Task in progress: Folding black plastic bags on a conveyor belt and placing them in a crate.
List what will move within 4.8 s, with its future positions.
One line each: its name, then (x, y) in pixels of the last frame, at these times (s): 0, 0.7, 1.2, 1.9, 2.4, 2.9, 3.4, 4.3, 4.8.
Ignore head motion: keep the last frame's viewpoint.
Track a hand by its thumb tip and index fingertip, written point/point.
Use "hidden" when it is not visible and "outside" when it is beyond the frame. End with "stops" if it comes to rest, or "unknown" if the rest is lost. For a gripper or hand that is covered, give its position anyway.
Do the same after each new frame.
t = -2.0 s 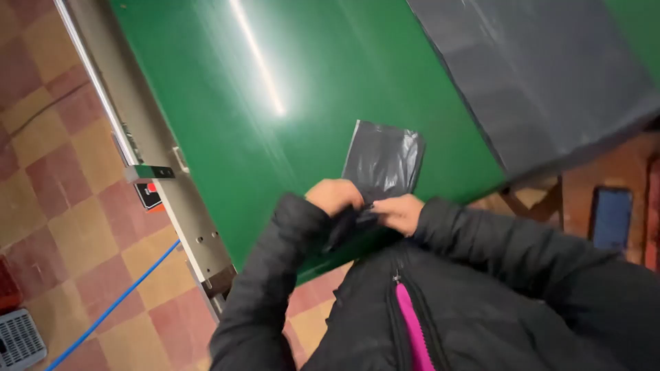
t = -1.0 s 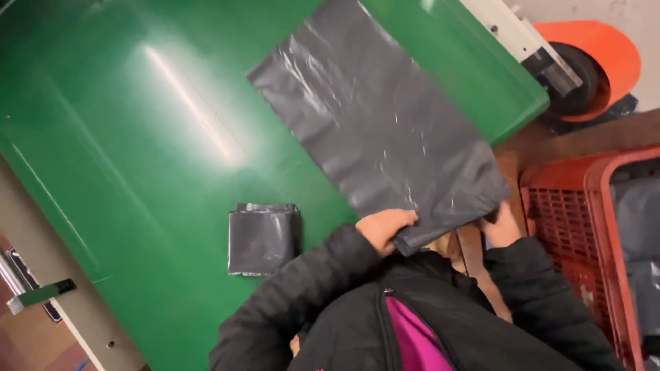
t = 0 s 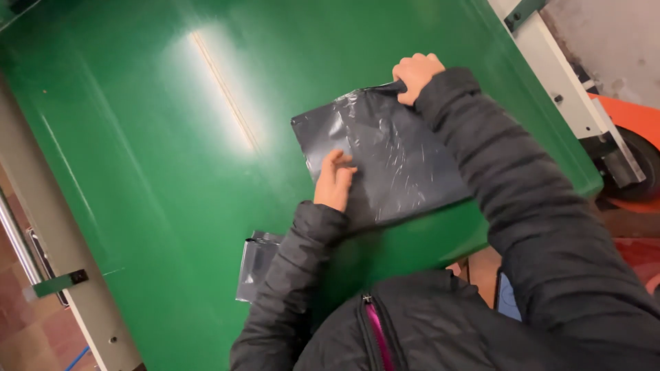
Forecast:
black plastic bag: (258, 266) (258, 266) (258, 266) (274, 271) (285, 275) (410, 298) (655, 294) hidden hidden
black plastic bag: (384, 160) (410, 203) (451, 228) (258, 321) (283, 285) (439, 325) outside hidden hidden
left hand: (347, 167)/(340, 152) (362, 236)/(361, 234) (420, 205)/(405, 198) (237, 313)/(217, 311) (276, 273)/(253, 267) (377, 343)/(384, 338) (341, 315)/(324, 305) outside/(240, 369) outside/(220, 358)
right hand: (403, 101)/(402, 85) (420, 248)/(403, 228) (474, 229)/(463, 216) (290, 313)/(286, 288) (297, 286)/(303, 257) (454, 326)/(463, 305) (630, 305)/(642, 322) (318, 348)/(300, 313) (325, 350)/(302, 313)

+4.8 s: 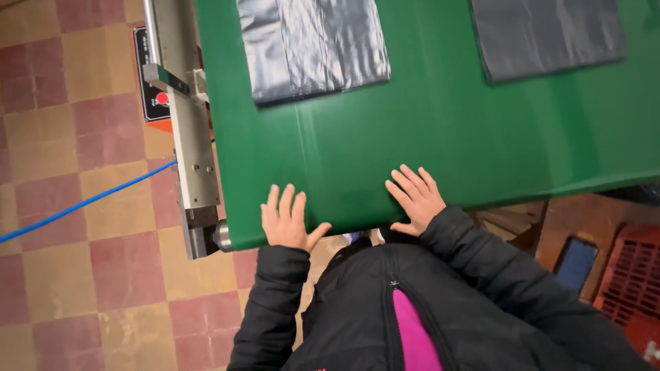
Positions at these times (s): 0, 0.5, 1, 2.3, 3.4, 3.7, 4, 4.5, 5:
black plastic bag: (315, 43) (319, 131) (322, 111) (314, 136) (365, 150) (372, 147) (361, 161) stops
black plastic bag: (549, 35) (549, 35) (549, 35) (549, 35) (549, 35) (549, 35) (549, 35) (591, 124) (507, 83)
left hand: (328, 225)/(303, 195) (316, 240)/(307, 211) (267, 161)/(264, 154) (220, 135)/(262, 126) (329, 127)/(327, 144) (353, 137)/(332, 135) (488, 217)/(511, 203) (547, 208)/(555, 196) (459, 34)/(450, 32)
right hand: (393, 227)/(389, 181) (392, 231)/(381, 198) (408, 135)/(405, 131) (364, 144)/(359, 139) (383, 170)/(373, 162) (406, 177)/(398, 177) (507, 230)/(504, 213) (625, 208)/(619, 206) (576, 39)/(598, 16)

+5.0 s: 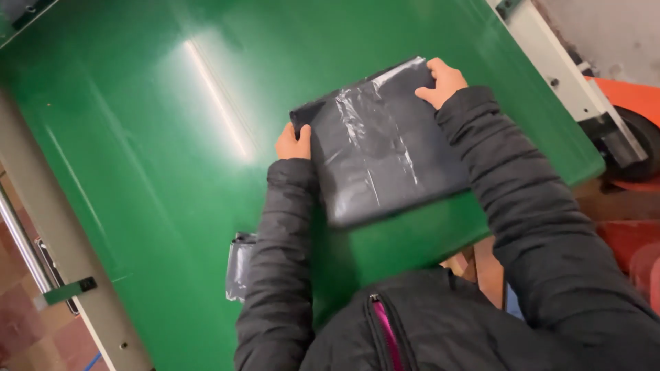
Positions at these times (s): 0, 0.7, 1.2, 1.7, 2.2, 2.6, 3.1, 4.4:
black plastic bag: (242, 267) (242, 267) (242, 267) (242, 267) (242, 267) (242, 267) hidden outside
black plastic bag: (379, 144) (377, 155) (399, 168) (439, 184) (460, 168) (384, 225) (285, 255) (598, 369)
left hand: (308, 126)/(302, 124) (307, 156)/(339, 148) (368, 225)/(338, 199) (428, 217)/(425, 218) (434, 171)/(416, 162) (341, 287)/(326, 280) (238, 270)/(219, 267) (436, 359)/(445, 348)
right hand: (417, 91)/(427, 66) (412, 110)/(408, 98) (459, 194)/(452, 183) (436, 251)/(419, 242) (477, 203)/(473, 196) (388, 255)/(389, 230) (275, 276)/(281, 250) outside

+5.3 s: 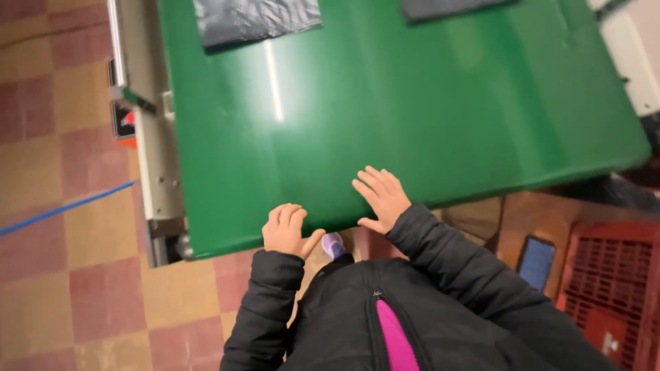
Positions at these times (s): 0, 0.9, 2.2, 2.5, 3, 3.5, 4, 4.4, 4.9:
black plastic bag: (258, 19) (291, 114) (287, 107) (290, 132) (288, 139) (336, 140) (346, 142) (315, 143) (315, 143)
black plastic bag: (454, 8) (454, 8) (454, 8) (454, 8) (454, 8) (454, 8) (454, 8) (584, 74) outside
left hand: (320, 229)/(304, 215) (269, 237)/(270, 227) (255, 99)/(264, 92) (197, 126)/(230, 116) (251, 179)/(248, 175) (299, 124)/(306, 139) (361, 145)/(348, 128) (472, 208)/(491, 199) (443, 105)/(441, 108)
right hand: (361, 222)/(355, 180) (370, 221)/(366, 213) (305, 55)/(300, 45) (334, 130)/(325, 126) (324, 161)/(309, 149) (344, 168)/(342, 168) (422, 224)/(410, 228) (492, 227)/(499, 202) (572, 123)/(575, 100)

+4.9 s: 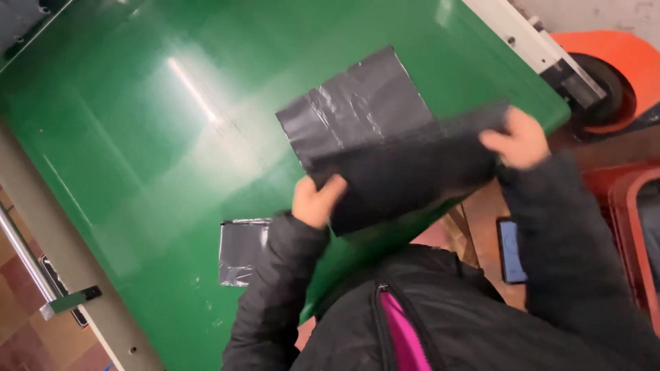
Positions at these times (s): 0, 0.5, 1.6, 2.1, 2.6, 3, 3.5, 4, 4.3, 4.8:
black plastic bag: (245, 251) (245, 251) (245, 251) (245, 251) (245, 251) (254, 255) (265, 259) (323, 293) (602, 339) (655, 348)
black plastic bag: (387, 149) (368, 137) (404, 140) (447, 137) (448, 157) (282, 238) (277, 242) (321, 281) (600, 332) (659, 345)
left hand: (344, 183)/(345, 183) (293, 108)/(287, 108) (380, 201)/(376, 196) (414, 130)/(414, 141) (411, 171)/(397, 170) (233, 257)/(222, 262) (245, 238)/(227, 237) (318, 290)/(308, 276) (436, 320)/(445, 308) (453, 322)/(459, 308)
right hand: (482, 140)/(476, 116) (375, 59)/(374, 27) (433, 180)/(421, 163) (477, 158)/(467, 150) (452, 176)/(448, 160) (290, 252)/(287, 222) (272, 250)/(278, 219) (337, 285)/(335, 260) (612, 351)/(626, 346) (639, 347)/outside

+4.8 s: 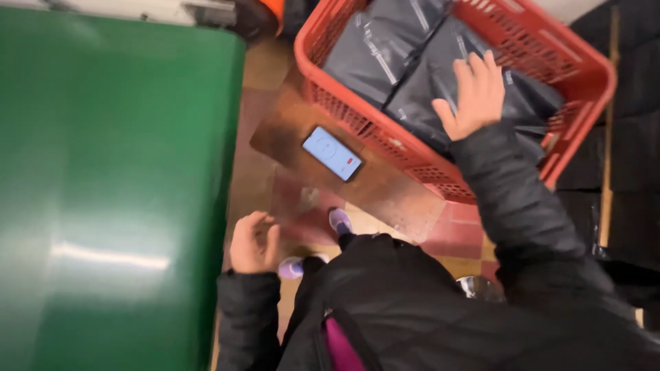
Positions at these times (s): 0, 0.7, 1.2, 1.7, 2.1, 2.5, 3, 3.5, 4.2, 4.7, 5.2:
black plastic bag: hidden outside outside outside outside (137, 348) (122, 363) outside outside (155, 351) (124, 353)
left hand: (274, 227)/(262, 214) (231, 306)/(232, 324) outside outside outside outside outside outside outside (140, 358)/(166, 356) (150, 337)/(121, 343)
right hand: (438, 102)/(471, 64) (241, 210)/(227, 195) (229, 347)/(179, 355) (221, 350)/(190, 361) (108, 358)/(103, 354) (70, 323)/(67, 319) (83, 324)/(73, 324) (149, 352)/(138, 362) outside/(122, 369) (188, 336)/(184, 332) (274, 242)/(268, 242)

